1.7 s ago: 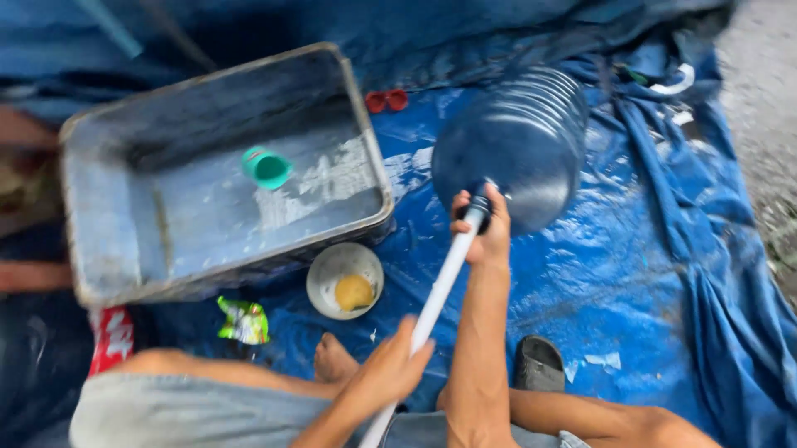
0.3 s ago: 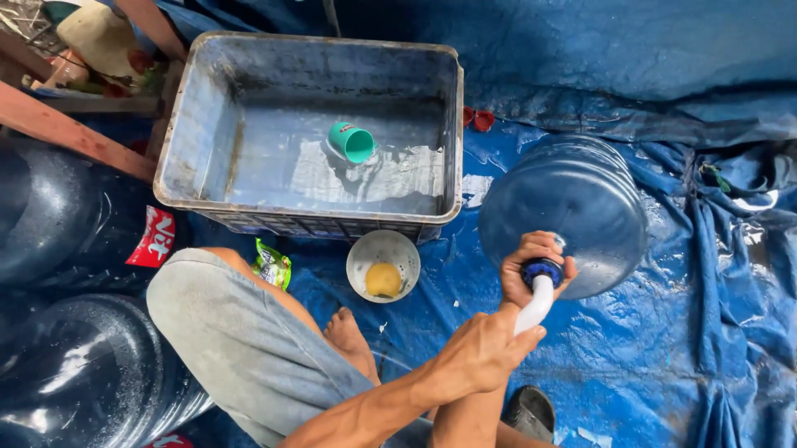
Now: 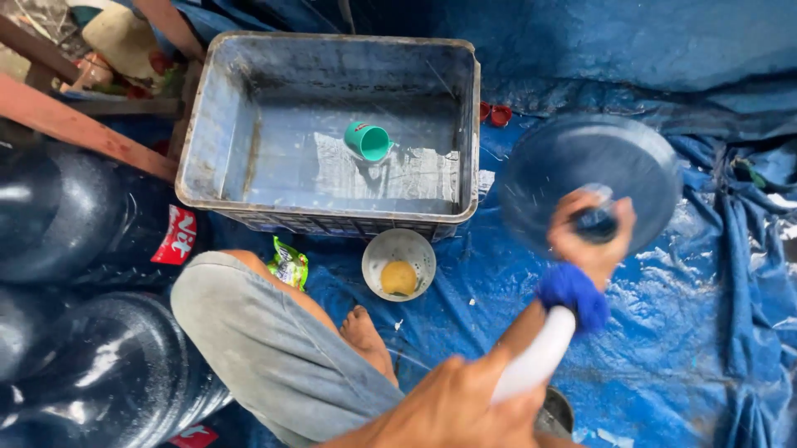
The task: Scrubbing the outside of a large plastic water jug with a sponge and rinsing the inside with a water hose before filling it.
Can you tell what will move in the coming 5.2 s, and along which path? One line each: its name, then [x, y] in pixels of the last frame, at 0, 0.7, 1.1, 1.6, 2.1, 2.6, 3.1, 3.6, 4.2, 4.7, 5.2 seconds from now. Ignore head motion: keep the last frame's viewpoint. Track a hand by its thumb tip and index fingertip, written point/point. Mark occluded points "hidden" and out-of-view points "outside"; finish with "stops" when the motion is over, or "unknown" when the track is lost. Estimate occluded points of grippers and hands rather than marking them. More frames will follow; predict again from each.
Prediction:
large blue plastic water jug: [590, 189] [554, 221] [538, 207] [539, 198] [551, 183] [559, 167] [574, 177] [620, 192] [595, 185] [576, 183] [588, 205]
white-handled brush with blue bristles: [529, 367] [324, 310] [299, 259] [390, 177] stops
green plastic mug: [367, 141] [367, 141] [367, 141] [367, 141] [362, 143] [407, 99] [614, 69] [504, 65] [438, 122] [587, 85] [474, 100]
left hand: [508, 342]/[495, 329] [354, 269]/[352, 276] [332, 234]/[332, 252] [367, 155]/[347, 151] [357, 148]/[343, 124] [412, 116]/[417, 109] [608, 60]/[608, 25] [478, 102]/[465, 50] [437, 144]/[443, 130] [575, 86]/[559, 35] [453, 116]/[445, 71]
right hand: [611, 205]/[588, 199] [663, 215]/[643, 165] [654, 225]/[630, 221] [574, 169]/[608, 166] [603, 163]/[625, 167] [595, 121]/[615, 111] [576, 99]/[598, 93] [683, 140]/[697, 139] [633, 135]/[641, 129] [560, 125]/[584, 116] [646, 144]/[664, 133]

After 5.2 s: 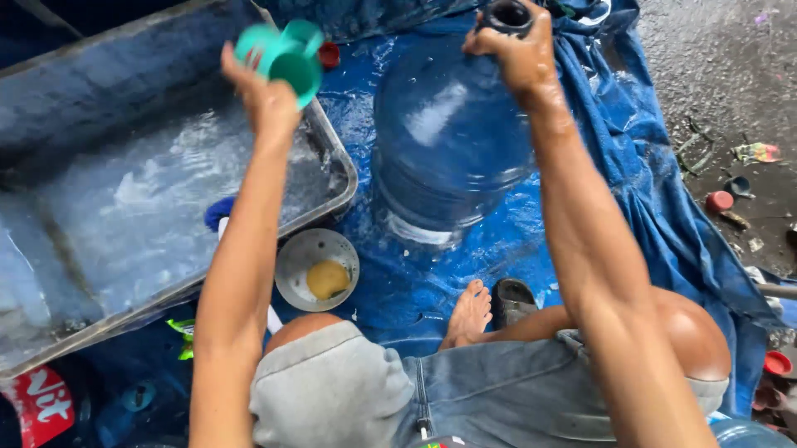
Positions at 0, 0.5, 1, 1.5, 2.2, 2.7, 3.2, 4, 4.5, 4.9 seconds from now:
large blue plastic water jug: [451, 134] [487, 135] [423, 122] [417, 117] [480, 164] [443, 147] [455, 143] [520, 60] [550, 62] [537, 74]
green plastic mug: [281, 65] [292, 153] [328, 32] [447, 40] [292, 162] outside [358, 6] [154, 202] stops
left hand: [270, 94]/[227, 46] [291, 178]/[290, 161] [356, 49]/outside [463, 52]/outside [283, 169]/[281, 166] [393, 25]/outside [348, 73]/[301, 8] [295, 81]/[315, 66] [294, 61]/[334, 71] [315, 93]/[347, 90]
right hand: [470, 45]/[480, 25] [525, 26]/[542, 15] [385, 95]/[403, 67] [417, 76]/[427, 53] [611, 123]/[617, 115] [440, 83]/[455, 67] [477, 60]/[498, 46] outside outside outside

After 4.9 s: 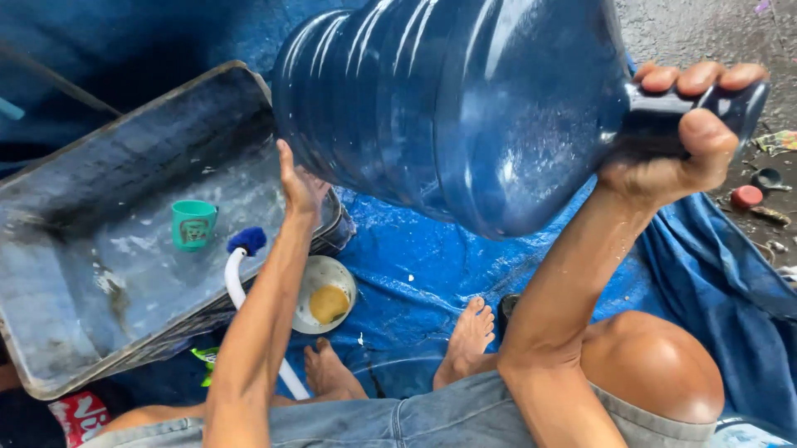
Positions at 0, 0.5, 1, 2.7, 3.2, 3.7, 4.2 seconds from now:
large blue plastic water jug: [455, 106] [356, 134] hidden hidden outside outside [191, 53]
left hand: [277, 145]/[318, 137] [260, 154]/[279, 133] [274, 172]/[291, 158] [334, 181]/[326, 198] [336, 183]/[327, 199] [336, 182]/[327, 199] [335, 170]/[326, 182]
right hand: [695, 122]/[728, 91] [696, 149]/[731, 117] [643, 135]/[672, 105] unknown

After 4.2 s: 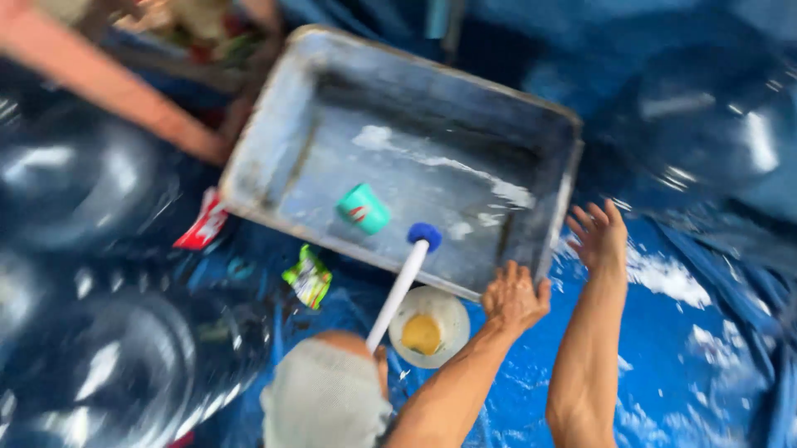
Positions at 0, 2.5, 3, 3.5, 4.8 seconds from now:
large blue plastic water jug: hidden outside [20, 308] [363, 243] [656, 409]
yellow sponge: [422, 333] [422, 333] [422, 333] [422, 333] [436, 346]
right hand: [607, 203]/[589, 209] outside [307, 196]/[302, 209] [532, 191]/[532, 203] outside

